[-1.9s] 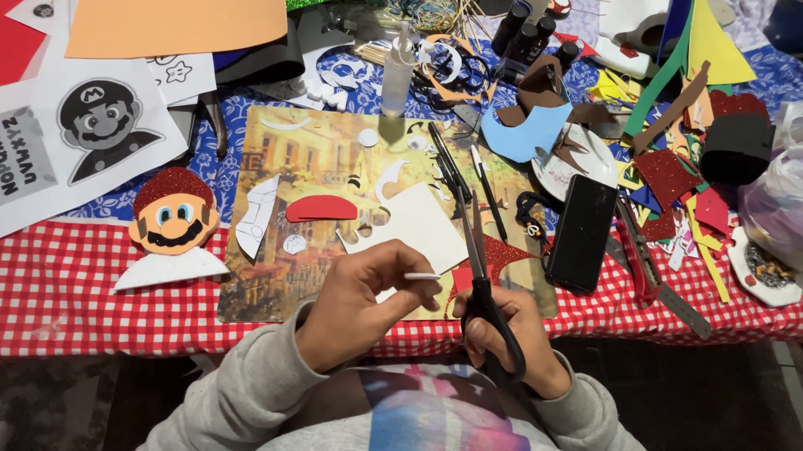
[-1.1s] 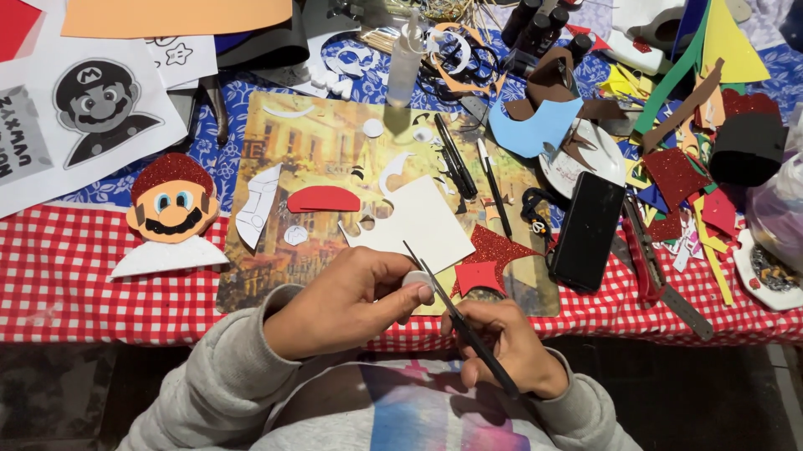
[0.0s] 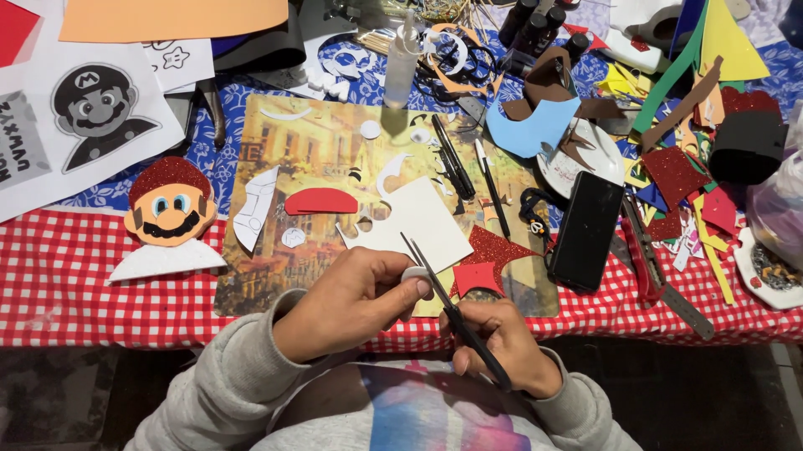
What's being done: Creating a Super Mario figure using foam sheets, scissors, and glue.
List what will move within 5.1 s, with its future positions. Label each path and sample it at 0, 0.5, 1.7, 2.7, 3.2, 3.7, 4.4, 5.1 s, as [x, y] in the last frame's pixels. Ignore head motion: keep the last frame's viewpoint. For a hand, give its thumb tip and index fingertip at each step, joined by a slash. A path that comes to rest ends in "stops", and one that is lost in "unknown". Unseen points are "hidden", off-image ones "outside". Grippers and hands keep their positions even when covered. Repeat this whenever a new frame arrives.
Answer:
black-handled scissors: [450, 308] [449, 307] [493, 245] [478, 220] stops
small white foam circle: [417, 277] [416, 276] [386, 256] [402, 265] [403, 257] [415, 248] [460, 237] [389, 227]
foam Mario figure: [169, 219] [169, 219] [169, 219] [169, 219] [169, 219] [185, 220] [342, 263] [382, 263]
left hand: [425, 289]/[420, 307] [424, 285]/[424, 302] [394, 270]/[394, 256] [386, 291]/[401, 281] [241, 250]/[183, 211] [212, 274]/[142, 217] [339, 335]/[312, 281] [384, 261]/[379, 235]
right hand: [454, 366]/[448, 332] [449, 360]/[443, 335] [467, 282]/[500, 249] [413, 294]/[408, 258] [410, 265]/[402, 257] [431, 245]/[417, 241] [475, 236]/[461, 229] [397, 227]/[398, 228]

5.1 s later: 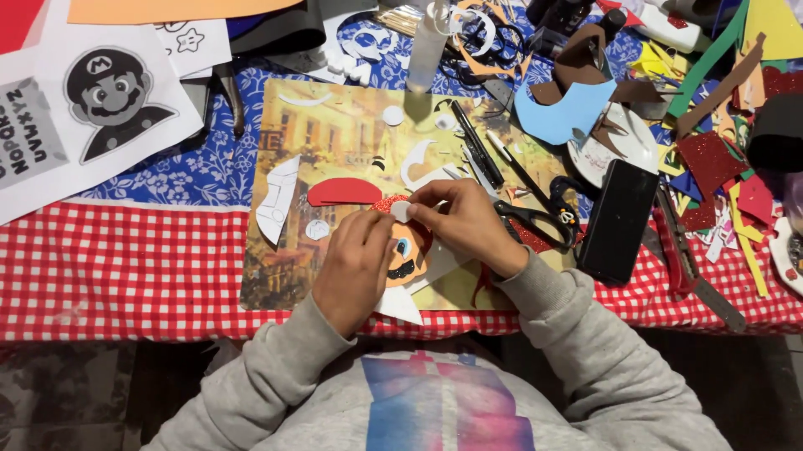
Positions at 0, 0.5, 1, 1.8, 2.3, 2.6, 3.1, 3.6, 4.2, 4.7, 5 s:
small white foam circle: [401, 210] [400, 208] [398, 208] [397, 209] [395, 209] [393, 210] [392, 210] [395, 212] [391, 216] [400, 239] [407, 256]
clear plastic glue bottle: [428, 53] [428, 53] [428, 53] [428, 53] [428, 53] [428, 53] [428, 53] [428, 53] [428, 53] [419, 41] [471, 17]
left hand: [397, 248]/[392, 221] [384, 240]/[392, 210] [386, 244]/[393, 212] [386, 246]/[393, 215] [370, 243]/[378, 209] [369, 244]/[377, 208] [372, 243]/[379, 210] [381, 242]/[389, 218] [364, 245]/[369, 217] [394, 217]/[392, 209] [388, 215]/[399, 199]
right hand: [411, 210]/[411, 211] [408, 207]/[410, 202] [406, 209]/[408, 207] [423, 224]/[420, 208] [399, 228]/[405, 206] [396, 227]/[403, 206] [396, 227]/[402, 207] [420, 207]/[418, 195] [477, 131]/[484, 111] [399, 70]/[419, 47] [440, 51]/[454, 25]

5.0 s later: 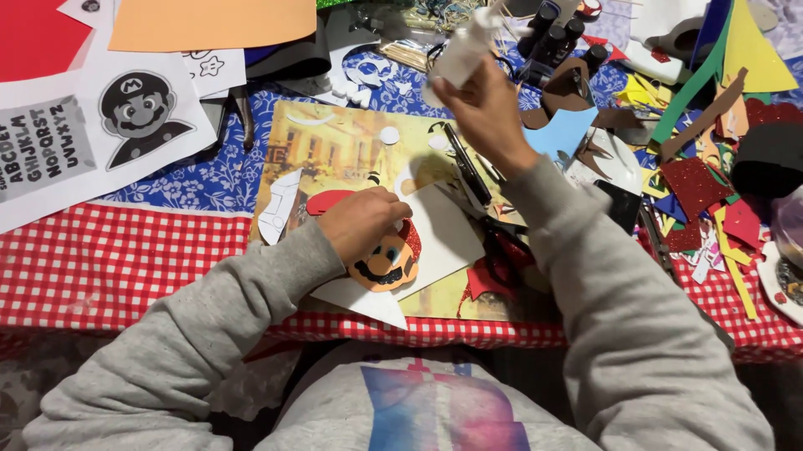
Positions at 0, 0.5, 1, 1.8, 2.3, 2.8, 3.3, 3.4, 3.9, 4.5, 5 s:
small white foam circle: [400, 264] [410, 294] [462, 377] [471, 370] [456, 377] [462, 372] [464, 368] [465, 365] [463, 358] stops
clear plastic glue bottle: [460, 56] [608, 309] [677, 391] outside [645, 362] [650, 385] [645, 400] [644, 403] [643, 398] [667, 408] [649, 398]
left hand: [389, 234]/[400, 219] [393, 327]/[412, 308] [447, 404]/[451, 406] [430, 406]/[434, 413] [423, 418]/[422, 420] [433, 408]/[432, 406] [435, 410]/[433, 406] [435, 409]/[434, 404] [439, 398]/[432, 399] stops
right hand: [436, 86]/[449, 64] [606, 340]/[632, 280] outside/[691, 302] [760, 411]/[633, 382] [738, 299]/[608, 252] outside/[615, 336] [755, 359]/[604, 351] [735, 348]/[602, 357] [766, 341]/[596, 347] [745, 354]/[627, 365] [776, 337]/[593, 352]

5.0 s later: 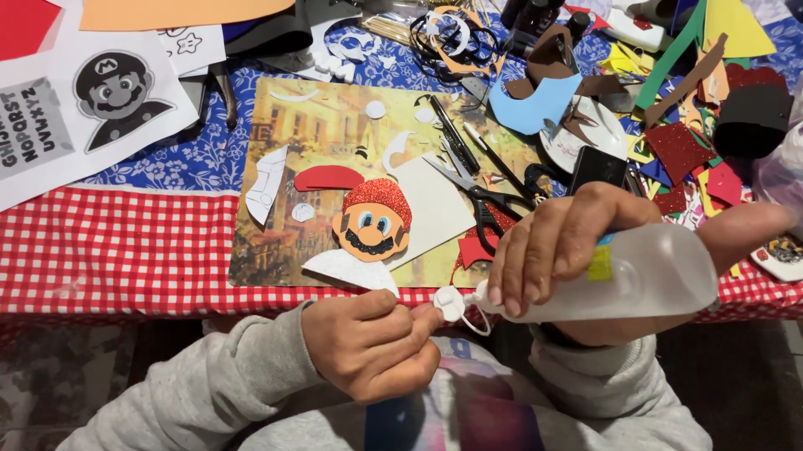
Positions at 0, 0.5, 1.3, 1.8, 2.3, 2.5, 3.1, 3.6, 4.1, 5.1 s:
clear plastic glue bottle: [602, 278] [581, 293] [577, 274] [584, 277] [573, 270] [578, 279] [572, 280] [560, 284] [565, 287] [555, 270]
left hand: [425, 346]/[421, 340] [428, 333]/[419, 339] [422, 340]/[417, 339] [425, 333]/[418, 337] [425, 326]/[418, 337] [427, 326]/[419, 337] [428, 323]/[418, 336] [424, 337]/[420, 335] [426, 330]/[422, 333] [423, 339]/[419, 333]
right hand: [729, 236]/[564, 272] [662, 259]/[555, 295] [704, 243]/[553, 274] [716, 250]/[558, 271] [749, 228]/[545, 267] [688, 249]/[542, 279] [725, 238]/[550, 276] [717, 246]/[542, 278] [739, 248]/[543, 277] [745, 235]/[531, 255]

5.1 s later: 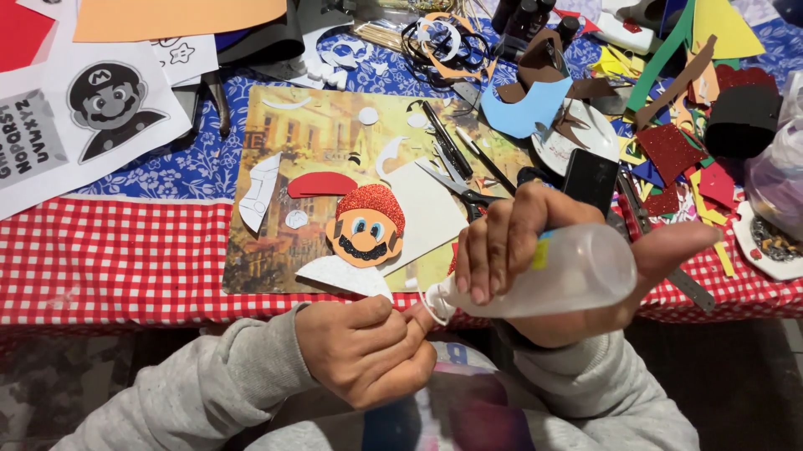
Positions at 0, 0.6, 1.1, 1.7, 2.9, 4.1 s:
small white foam circle: [439, 301] [438, 297] [436, 295] [427, 286] [303, 238] [393, 220]
clear plastic glue bottle: [548, 273] [548, 265] [551, 274] [552, 263] [420, 36] [401, 61]
left hand: [418, 342]/[414, 337] [417, 342]/[413, 333] [414, 343]/[412, 333] [410, 336]/[405, 323] [300, 258]/[289, 249] [391, 219]/[389, 190]
right hand: [738, 237]/[524, 258] [737, 233]/[525, 257] [735, 240]/[527, 266] [712, 206]/[534, 256] [407, 70]/[415, 70] [411, 216]/[415, 214]

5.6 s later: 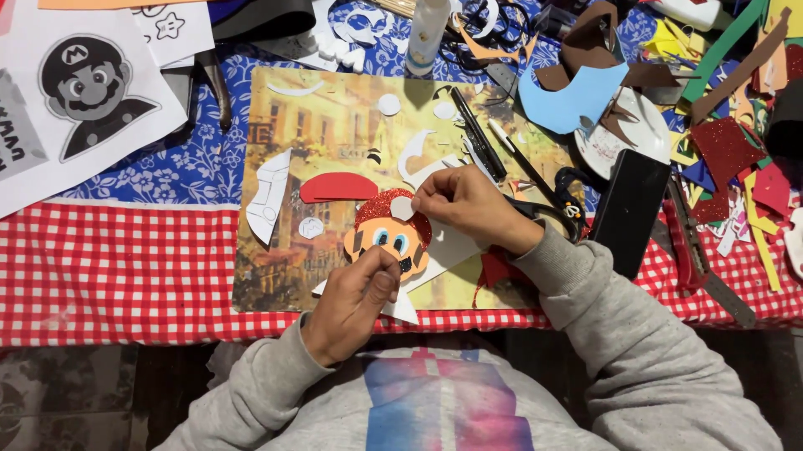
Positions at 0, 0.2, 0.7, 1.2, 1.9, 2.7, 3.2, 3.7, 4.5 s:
right hand: [415, 203]/[420, 212] [414, 204]/[419, 212] [427, 189]/[439, 196] [427, 256]/[399, 215] [449, 239]/[423, 214] [439, 248]/[407, 216] stops

